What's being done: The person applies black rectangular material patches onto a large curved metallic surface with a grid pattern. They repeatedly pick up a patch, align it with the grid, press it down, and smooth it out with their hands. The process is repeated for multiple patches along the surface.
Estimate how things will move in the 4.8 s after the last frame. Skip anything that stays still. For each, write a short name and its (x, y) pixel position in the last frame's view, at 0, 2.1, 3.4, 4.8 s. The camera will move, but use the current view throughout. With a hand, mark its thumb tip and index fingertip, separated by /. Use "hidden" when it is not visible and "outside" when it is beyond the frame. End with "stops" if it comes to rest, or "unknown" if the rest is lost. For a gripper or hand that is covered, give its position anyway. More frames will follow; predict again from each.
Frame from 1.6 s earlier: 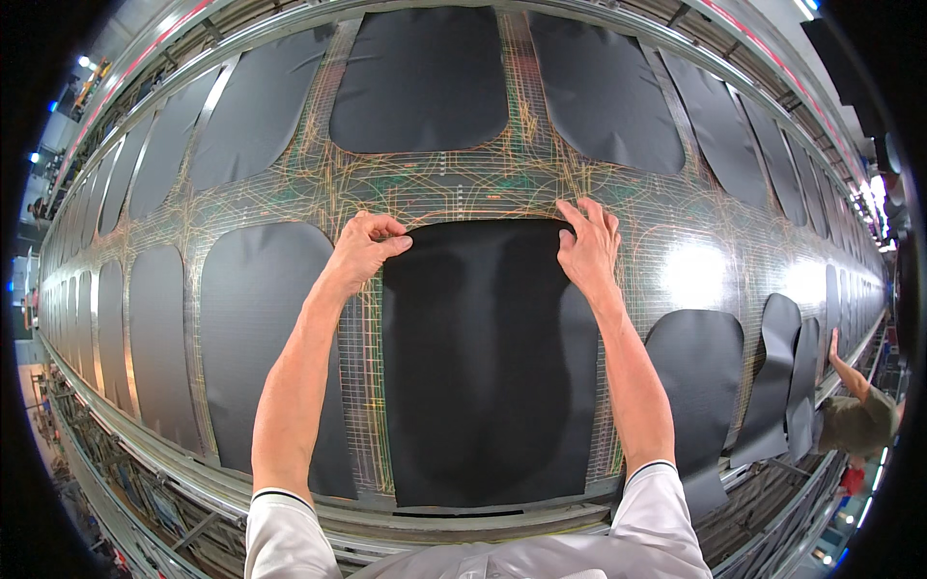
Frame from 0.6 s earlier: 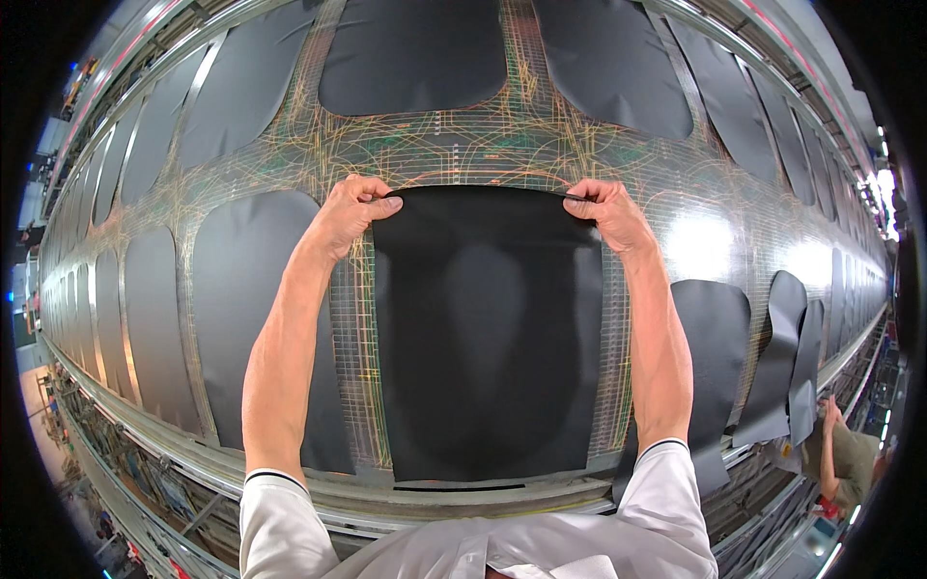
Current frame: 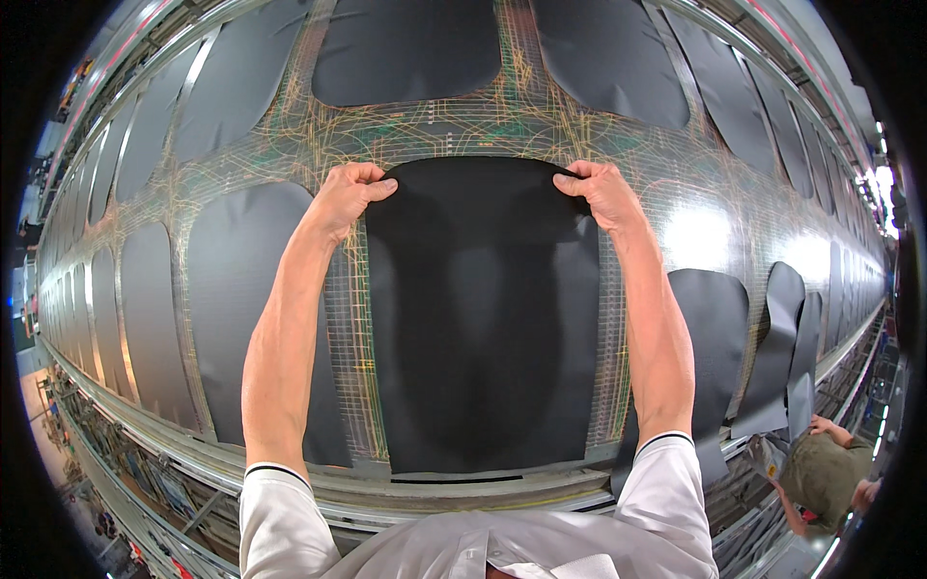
black rounded rectangular material patch: (484, 313) (482, 322) (519, 227) (496, 301)
left hand: (395, 183)/(388, 184) (386, 433)/(380, 422) (238, 167)/(236, 166) (369, 389)/(364, 405)
right hand: (553, 179)/(557, 180) (569, 357)/(587, 347) (737, 162)/(727, 179) (574, 384)/(576, 394)

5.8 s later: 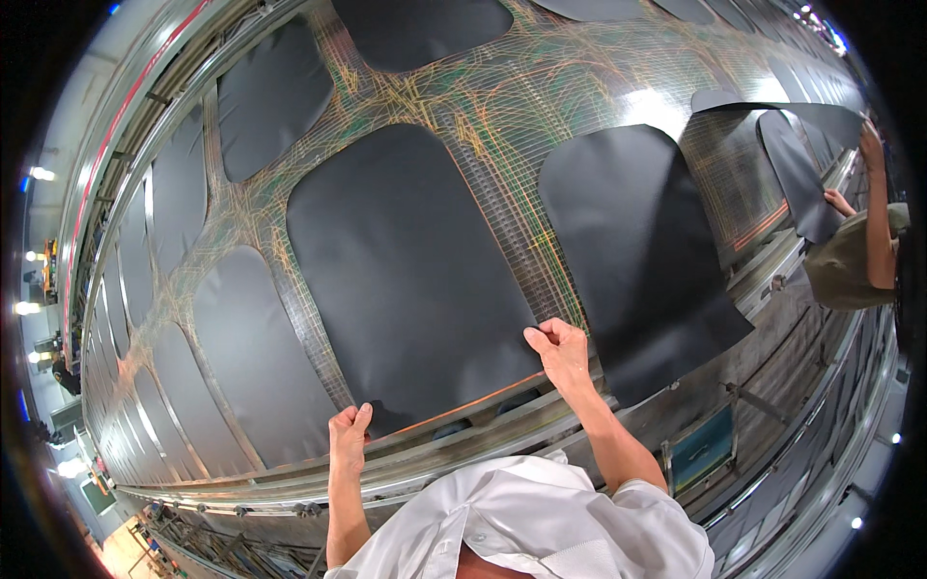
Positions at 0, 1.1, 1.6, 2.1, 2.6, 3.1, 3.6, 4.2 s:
black rounded rectangular material patch: (408, 275) (415, 276) (422, 276) (429, 278) (405, 286) (420, 275) (415, 276) (434, 247)
left hand: (367, 403)/(360, 426) (388, 412)/(387, 431) (389, 414)/(389, 436) (398, 423)/(397, 441) (390, 427)/(383, 449) (387, 424)/(377, 445) (383, 419)/(377, 443) (388, 374)/(378, 398)
right hand: (529, 331)/(534, 338) (545, 342)/(553, 348) (554, 349)/(564, 354) (557, 353)/(569, 359) (541, 352)/(559, 358) (540, 356)/(550, 364) (536, 358)/(547, 364) (550, 342)/(562, 354)

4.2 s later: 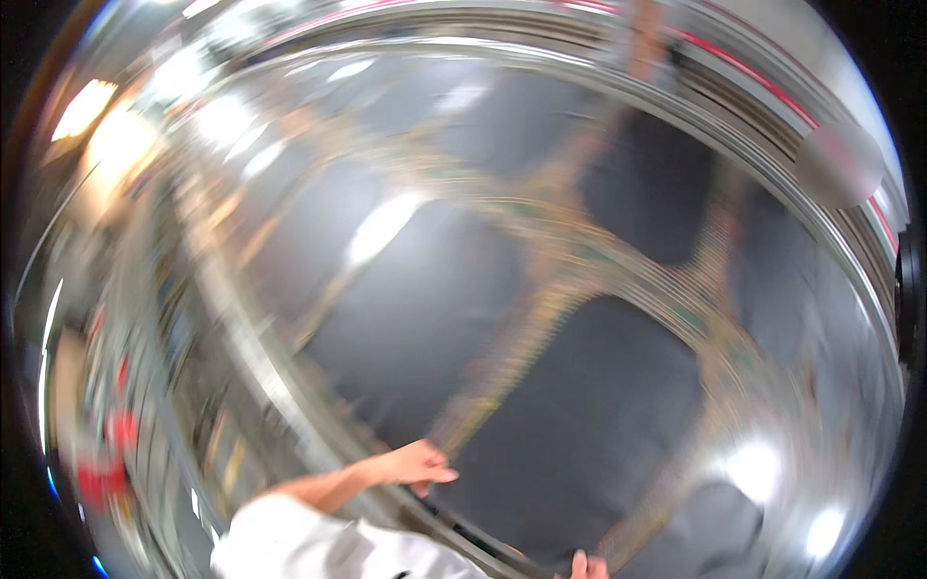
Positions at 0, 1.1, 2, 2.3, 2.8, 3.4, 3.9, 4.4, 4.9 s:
black rounded rectangular material patch: (579, 427) (543, 418) (539, 431) (540, 431) (539, 427) (539, 431) (539, 432) (546, 426) (546, 426)
left hand: (455, 475)/(425, 480) (434, 488)/(413, 499) (417, 500)/(397, 509) (417, 501)/(398, 510) (414, 501)/(394, 509) (416, 504)/(396, 511) (415, 505)/(397, 513) (389, 458)/(380, 462) (513, 306)/(515, 291)
right hand: (580, 551)/(577, 563) (574, 536)/(587, 533) (570, 553)/(572, 562) (571, 555)/(572, 563) (569, 555)/(570, 565) (571, 557)/(570, 565) (572, 556)/(574, 567) (609, 533)/(613, 535) (652, 377)/(666, 367)

